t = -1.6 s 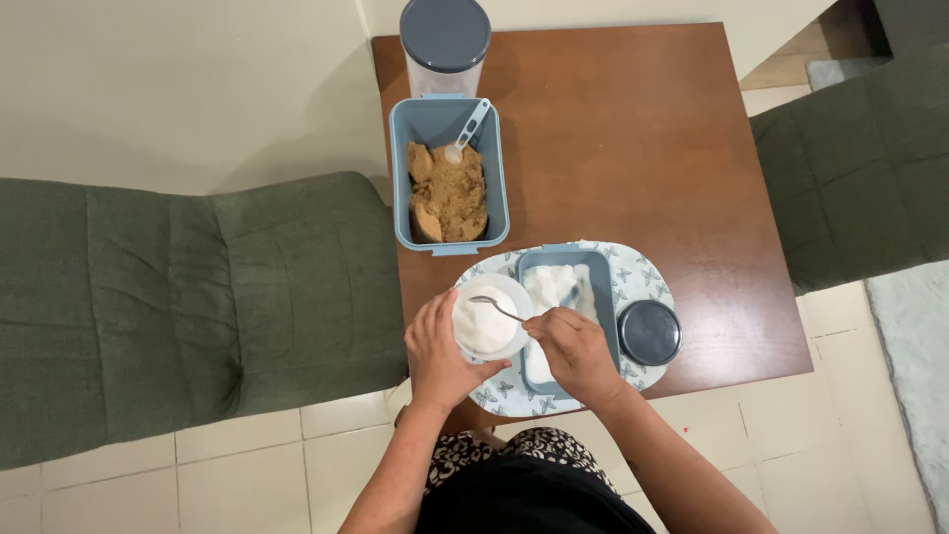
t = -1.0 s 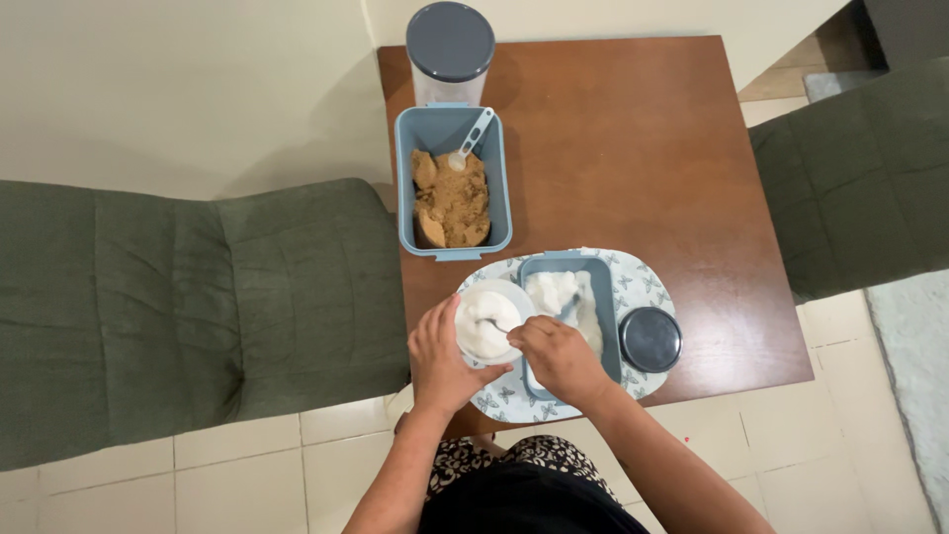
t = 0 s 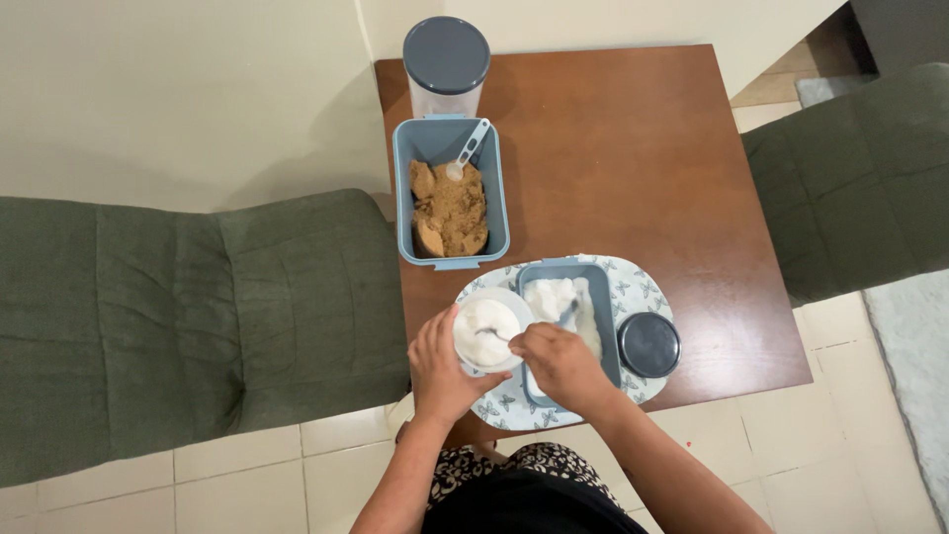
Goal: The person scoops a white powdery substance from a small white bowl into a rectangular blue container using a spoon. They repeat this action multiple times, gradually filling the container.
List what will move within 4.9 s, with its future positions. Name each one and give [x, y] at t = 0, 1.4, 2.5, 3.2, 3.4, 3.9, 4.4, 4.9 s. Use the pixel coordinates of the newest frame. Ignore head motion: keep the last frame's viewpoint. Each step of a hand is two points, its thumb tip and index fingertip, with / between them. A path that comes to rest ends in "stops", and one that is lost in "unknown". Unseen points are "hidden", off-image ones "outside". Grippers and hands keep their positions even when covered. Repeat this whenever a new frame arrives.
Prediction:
metal spoon: [504, 340] [543, 325] [585, 352] [597, 317] [608, 339] [612, 379] [585, 380] [607, 357]
left hand: [509, 377]/[453, 306] [511, 372]/[453, 311] [531, 397]/[522, 397] [537, 407]/[525, 382] [536, 405]/[517, 365] [538, 403]/[514, 359] [538, 402]/[514, 357] [540, 408]/[535, 391]
right hand: [521, 351]/[517, 349] [598, 320]/[585, 323] [617, 352]/[609, 354] [617, 333]/[610, 325] [633, 351]/[630, 348] [641, 376]/[628, 378] [627, 380]/[613, 381] [662, 362]/[648, 361]

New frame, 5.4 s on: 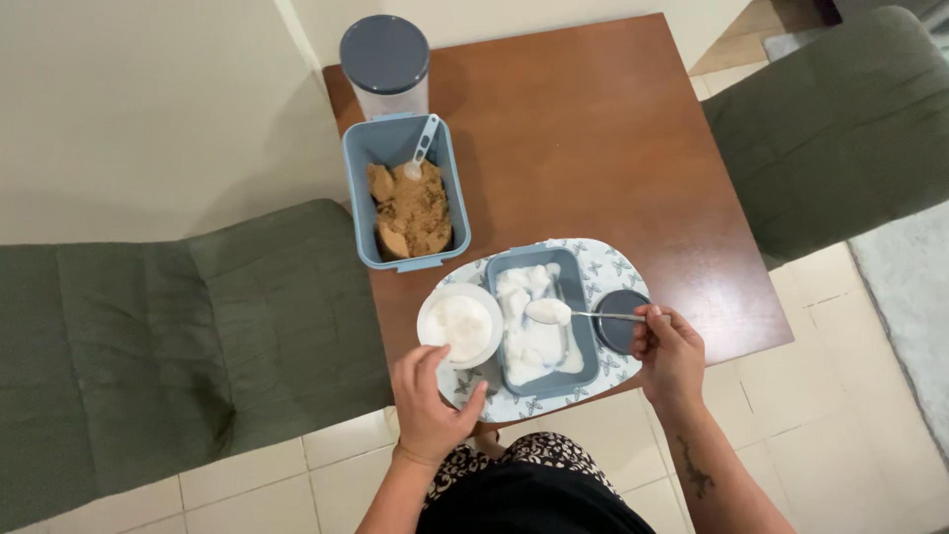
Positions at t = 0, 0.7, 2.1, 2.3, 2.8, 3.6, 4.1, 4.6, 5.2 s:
metal spoon: [587, 313] [485, 320] [507, 324] [546, 308] [589, 315] [562, 372] [583, 347] [587, 311] [500, 327]
left hand: [481, 383]/[446, 347] [469, 383]/[424, 341] [470, 381]/[426, 343] [482, 393]/[458, 366] [514, 412]/[503, 384] [511, 397]/[491, 369] [524, 393]/[517, 371] [470, 358]/[452, 339] [482, 384]/[407, 328]
right hand: [655, 310]/[641, 314] [507, 329]/[506, 327] [540, 324]/[537, 324] [612, 302]/[598, 306] [628, 333]/[620, 330] [598, 374]/[587, 374] [626, 347]/[614, 348] [651, 310]/[638, 313] [534, 322]/[525, 321]

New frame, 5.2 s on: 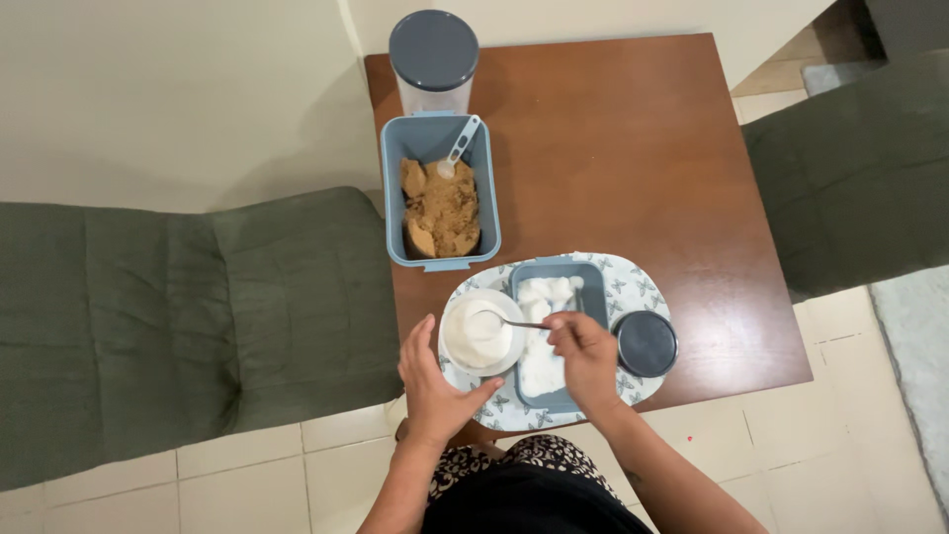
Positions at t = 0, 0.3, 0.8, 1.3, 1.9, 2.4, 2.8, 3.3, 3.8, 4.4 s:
metal spoon: [522, 325] [511, 334] [505, 346] [494, 355] [497, 359] [505, 343] [507, 346] [496, 335] stops
right hand: [556, 323]/[547, 321] [535, 347]/[534, 344] [530, 360]/[528, 360] [515, 364]/[515, 363] [515, 366]/[516, 364] [527, 352]/[526, 351] [525, 351]/[527, 349] [516, 345]/[518, 345] [509, 354]/[508, 352] [512, 353]/[512, 352]

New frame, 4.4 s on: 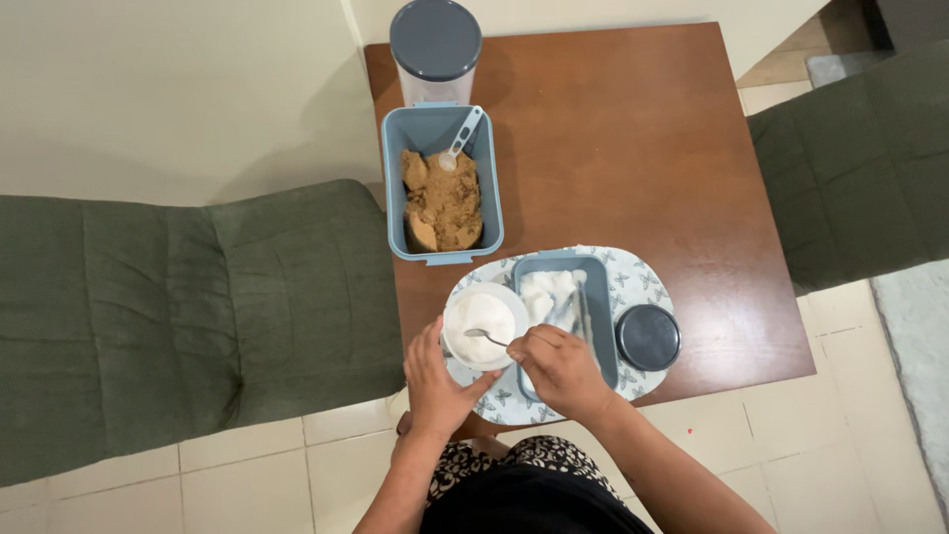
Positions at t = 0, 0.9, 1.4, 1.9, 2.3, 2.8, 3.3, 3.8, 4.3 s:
metal spoon: [497, 341] [609, 314] [598, 320] [574, 348] [583, 349] [572, 360] [569, 356] [569, 364] [595, 346]
left hand: [499, 373]/[440, 318] [519, 405]/[504, 393] [527, 388]/[510, 397] [527, 386]/[519, 393] stops
right hand: [516, 353]/[515, 352] [648, 328]/[641, 323] [625, 346]/[619, 333] [613, 363]/[597, 348] [614, 357]/[616, 355] [603, 367]/[605, 366] [599, 360]/[603, 360] [598, 368]/[603, 368] [625, 358]/[625, 360]

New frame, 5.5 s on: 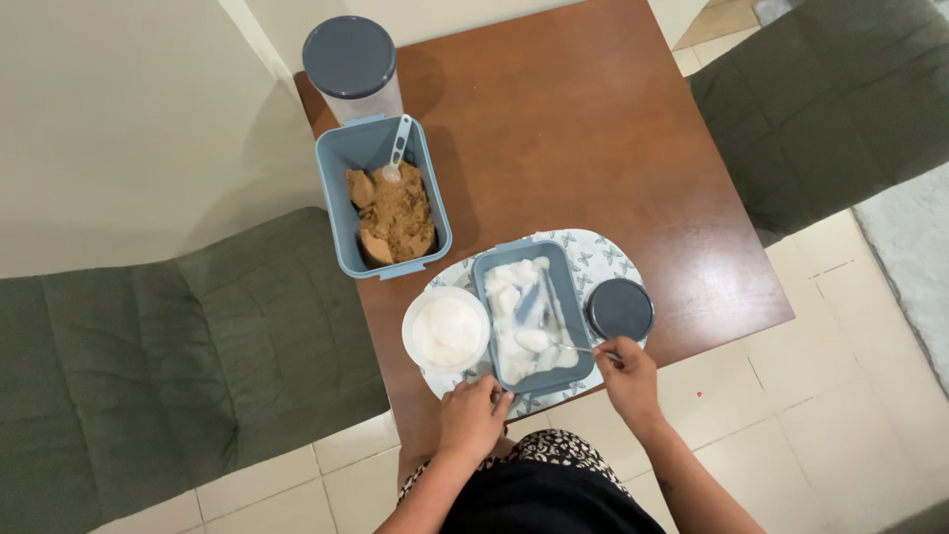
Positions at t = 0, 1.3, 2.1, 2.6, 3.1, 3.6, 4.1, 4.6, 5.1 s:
metal spoon: [569, 347] [502, 314] [541, 274] [539, 327] [529, 280] [546, 336] [550, 335] [571, 316] [520, 302]
left hand: [510, 397]/[498, 400] [500, 403]/[488, 400] [506, 389]/[493, 396] [507, 388]/[493, 393] [506, 390]/[494, 397] [504, 390]/[497, 398] [502, 388]/[495, 398] [504, 398]/[490, 412] [498, 397]/[483, 386]
right hand: [596, 352]/[598, 353] [537, 315]/[541, 314] [555, 280]/[555, 280] [573, 325]/[567, 324] [557, 282]/[556, 284] [564, 328]/[563, 327] [576, 327]/[575, 325] [601, 311]/[607, 310] [551, 292]/[554, 291]

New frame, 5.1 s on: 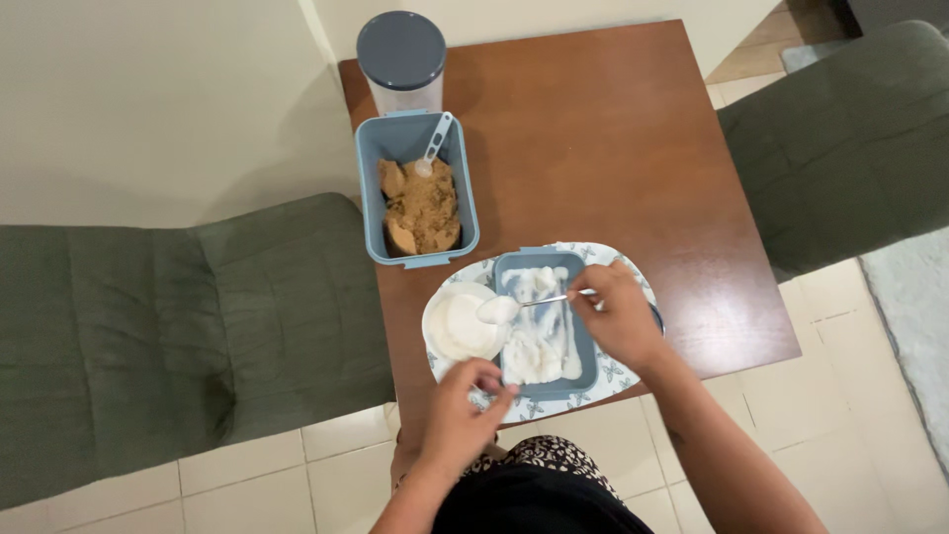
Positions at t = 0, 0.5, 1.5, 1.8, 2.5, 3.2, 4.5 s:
metal spoon: [541, 301] [496, 313] [487, 316] [495, 330] [487, 333] [489, 336] [473, 350]
left hand: [512, 393]/[497, 380] [474, 382]/[409, 332] [491, 376]/[423, 323] [490, 374]/[427, 323] [493, 373]/[422, 322] [495, 370]/[423, 320] [483, 379]/[424, 291]
right hand: [573, 294]/[576, 293] [526, 311]/[528, 312] [517, 318]/[507, 307] [517, 323]/[509, 312] [496, 321]/[503, 315] [502, 321]/[515, 318] [498, 353]/[508, 354]

